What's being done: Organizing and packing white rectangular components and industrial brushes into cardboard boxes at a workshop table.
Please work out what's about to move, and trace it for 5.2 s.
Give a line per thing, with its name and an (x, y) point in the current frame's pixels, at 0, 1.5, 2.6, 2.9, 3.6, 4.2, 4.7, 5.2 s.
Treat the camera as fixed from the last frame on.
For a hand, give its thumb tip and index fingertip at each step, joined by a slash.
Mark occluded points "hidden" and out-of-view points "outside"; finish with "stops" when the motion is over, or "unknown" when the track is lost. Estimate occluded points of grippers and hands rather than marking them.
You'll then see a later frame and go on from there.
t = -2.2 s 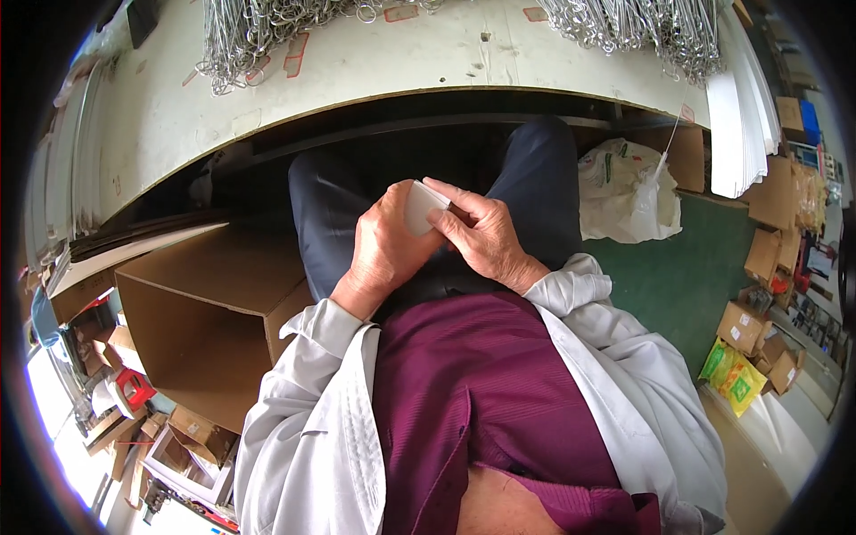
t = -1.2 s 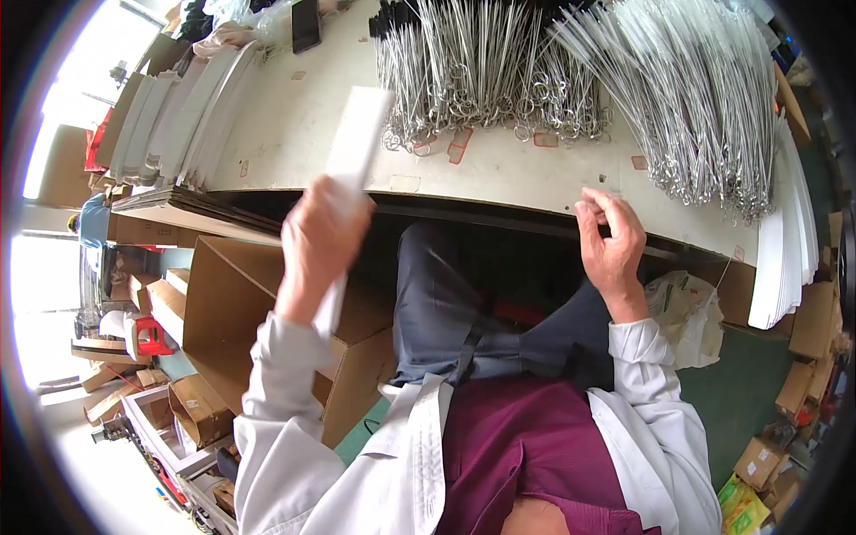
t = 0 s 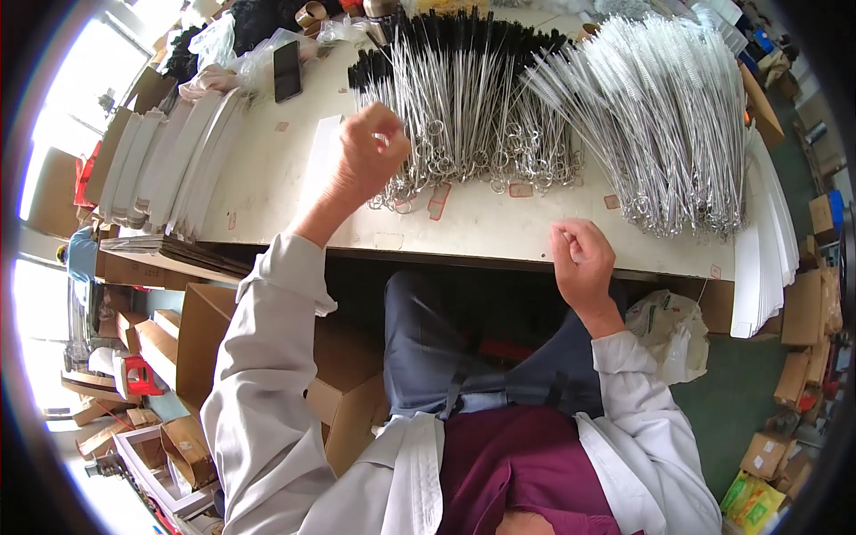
bunch of black-bristled wire brushes: hidden (614, 168) (649, 188) (641, 145) (629, 160) (518, 198) (510, 232) (505, 246)
bunch of white-bristled wire brushes: hidden hidden (580, 135) (588, 111) (567, 265) (527, 280) (507, 275) (498, 261)
left hand: (397, 139)/(396, 136) (541, 284)/(546, 299) (573, 199)/(563, 199) (571, 130)/(579, 120) (551, 128)/(539, 142) (473, 140)/(491, 138) (434, 178)/(445, 182) (441, 186)/(447, 182)
right hand: (552, 235)/(555, 226) (613, 176)/(574, 170) (640, 208)/(616, 215) (634, 146)/(611, 150) (617, 140)/(581, 145) (529, 236)/(489, 261) (529, 277)/(502, 295) (524, 291)/(503, 300)

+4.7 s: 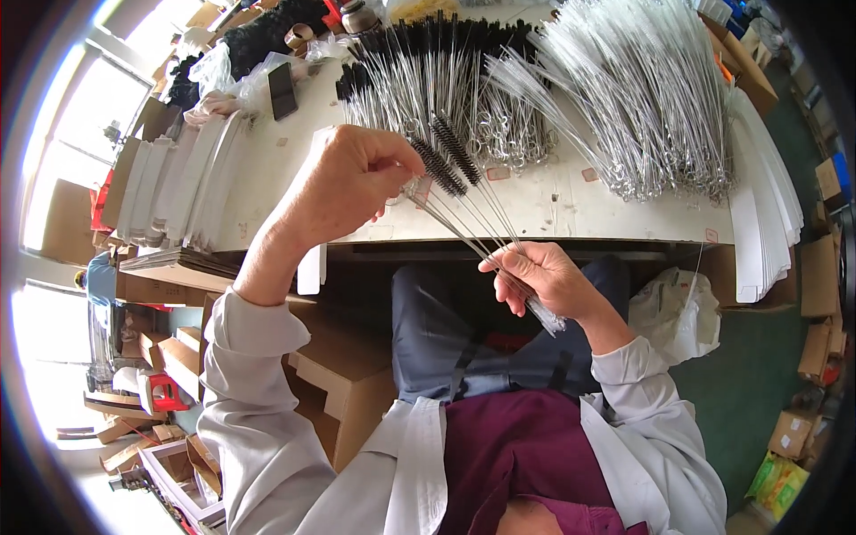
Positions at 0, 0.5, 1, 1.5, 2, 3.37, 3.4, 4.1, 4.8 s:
long white cardboard box: (314, 214) (314, 214) (312, 206) (291, 211) (300, 211) (359, 245) (355, 246) (399, 261) (429, 329)
bunch of black-bristled wire brushes: (484, 211) (485, 226) (479, 234) (462, 243) (420, 296) (445, 288) (443, 290) hidden hidden
bunch of white-bristled wire brushes: (481, 250) (476, 239) (483, 248) (463, 256) (436, 303) (456, 293) (457, 296) (477, 295) (498, 295)
left hand: (402, 168)/(413, 170) (412, 175)/(419, 172) (350, 235)/(313, 210) (307, 243)/(314, 237) (334, 225)/(349, 215) (401, 251)/(420, 247) (394, 251)/(413, 247) (458, 291)/(475, 282) (465, 330)/(454, 293)
right hand: (506, 252)/(485, 273) (505, 267)/(490, 279) (523, 267)/(512, 268) (504, 279)/(496, 267) (479, 320)/(466, 311) (459, 303)/(466, 306) (464, 307)/(471, 306) (467, 284)/(471, 280) (504, 291)/(503, 277)

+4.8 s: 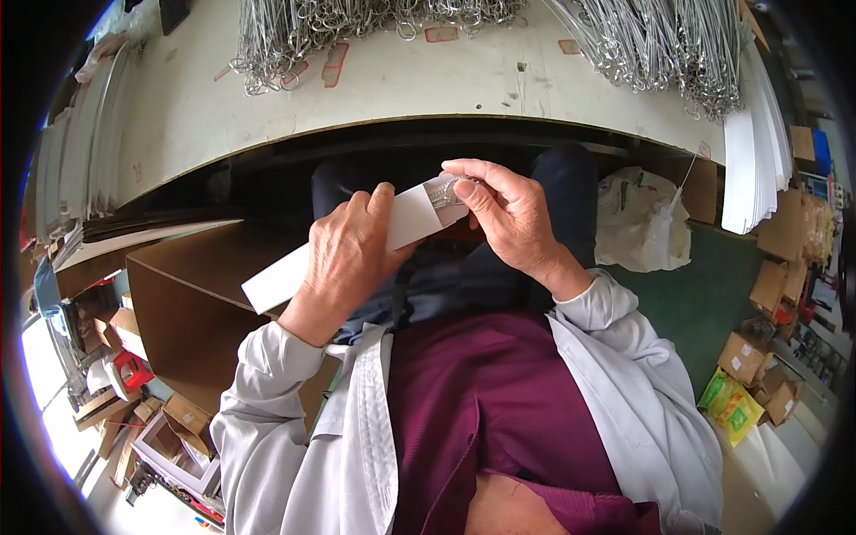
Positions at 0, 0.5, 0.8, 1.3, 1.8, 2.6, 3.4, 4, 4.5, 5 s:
long white cardboard box: (358, 245) (365, 258) (374, 256) (386, 258) (395, 261) (403, 255) (416, 241) (421, 240) (430, 246) (429, 246)
left hand: (406, 238)/(387, 192) (423, 245)/(385, 209) (427, 237)/(389, 216) (435, 245)/(397, 220) (443, 247)/(406, 228) (443, 251)/(405, 211) (449, 245)/(429, 194) (450, 242)/(421, 206) (451, 249)/(429, 212) (449, 250)/(427, 211)
right hand: (454, 188)/(451, 168) (454, 195)/(465, 181) (448, 205)/(460, 185) (459, 202)/(472, 199) (462, 203)/(468, 193) (462, 214)/(451, 202) (459, 217)/(450, 214) (444, 227)/(440, 216) (449, 219)/(449, 224) (443, 217)/(448, 226)

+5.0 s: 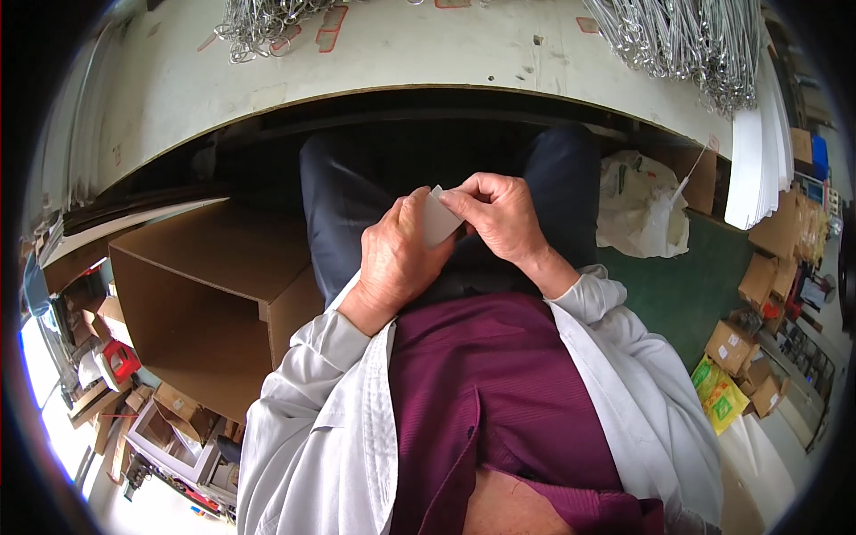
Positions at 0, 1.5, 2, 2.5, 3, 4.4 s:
long white cardboard box: (428, 225) (407, 225) (379, 228) (182, 166) (91, 165) (90, 110)
left hand: (448, 228)/(426, 187) (423, 229)/(403, 188) (404, 258)/(376, 208) (229, 216)/(214, 198) (110, 170)/(104, 166) (173, 87)/(162, 64)
right hand: (444, 194)/(448, 204) (423, 237)/(415, 197) (452, 172)/(443, 146) (468, 56)/(467, 38) (478, 50)/(478, 44) (720, 181)/(751, 173)

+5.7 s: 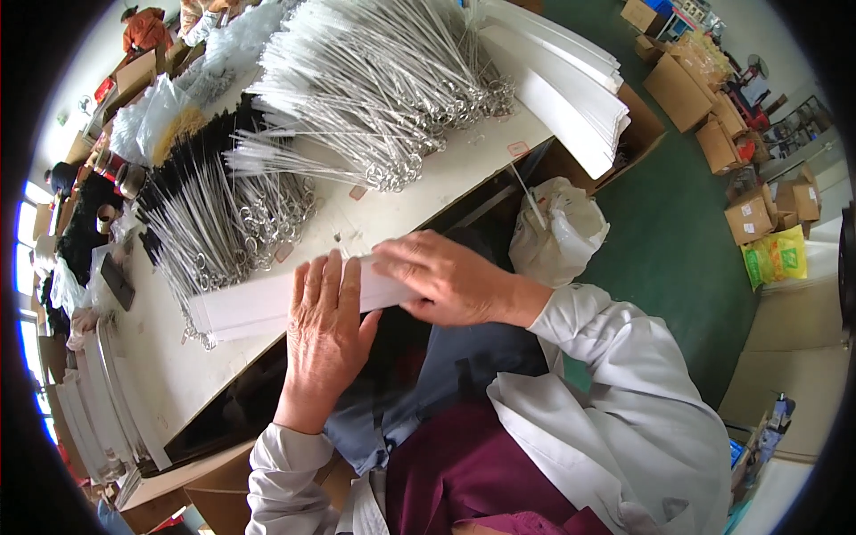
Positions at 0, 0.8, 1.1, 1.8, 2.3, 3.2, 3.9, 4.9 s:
long white cardboard box: (305, 297) (297, 322) (296, 329) (296, 319) (293, 289) (311, 288) (326, 332) (367, 357)
left hand: (368, 312)/(352, 257) (337, 313)/(314, 268) (339, 321)/(316, 276) (340, 301)/(321, 259) (305, 306)/(278, 263) (343, 308)/(298, 273) (315, 372)/(284, 338) (389, 367)/(352, 326)
right hand: (410, 297)/(378, 259) (371, 282)/(371, 253) (366, 276)/(373, 276) (355, 288)/(330, 255) (359, 261)/(333, 229) (350, 297)/(319, 255) (387, 269)/(359, 261) (377, 344)/(383, 345)

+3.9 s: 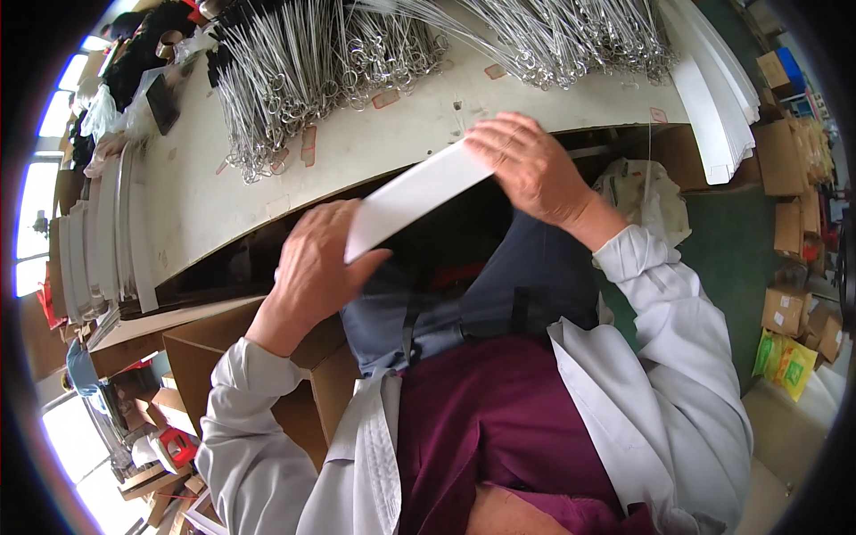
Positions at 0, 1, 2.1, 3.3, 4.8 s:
long white cardboard box: (401, 201) (431, 246) (441, 263) (429, 270) (199, 219)
left hand: (368, 242)/(348, 193) (449, 265)/(428, 206) (465, 267)/(435, 239) (447, 269)/(428, 241) (186, 241)/(191, 213)
right hand: (496, 162)/(471, 140) (450, 235)/(452, 240) (451, 240)/(452, 243) (440, 272)/(432, 245) (459, 108)/(464, 104)

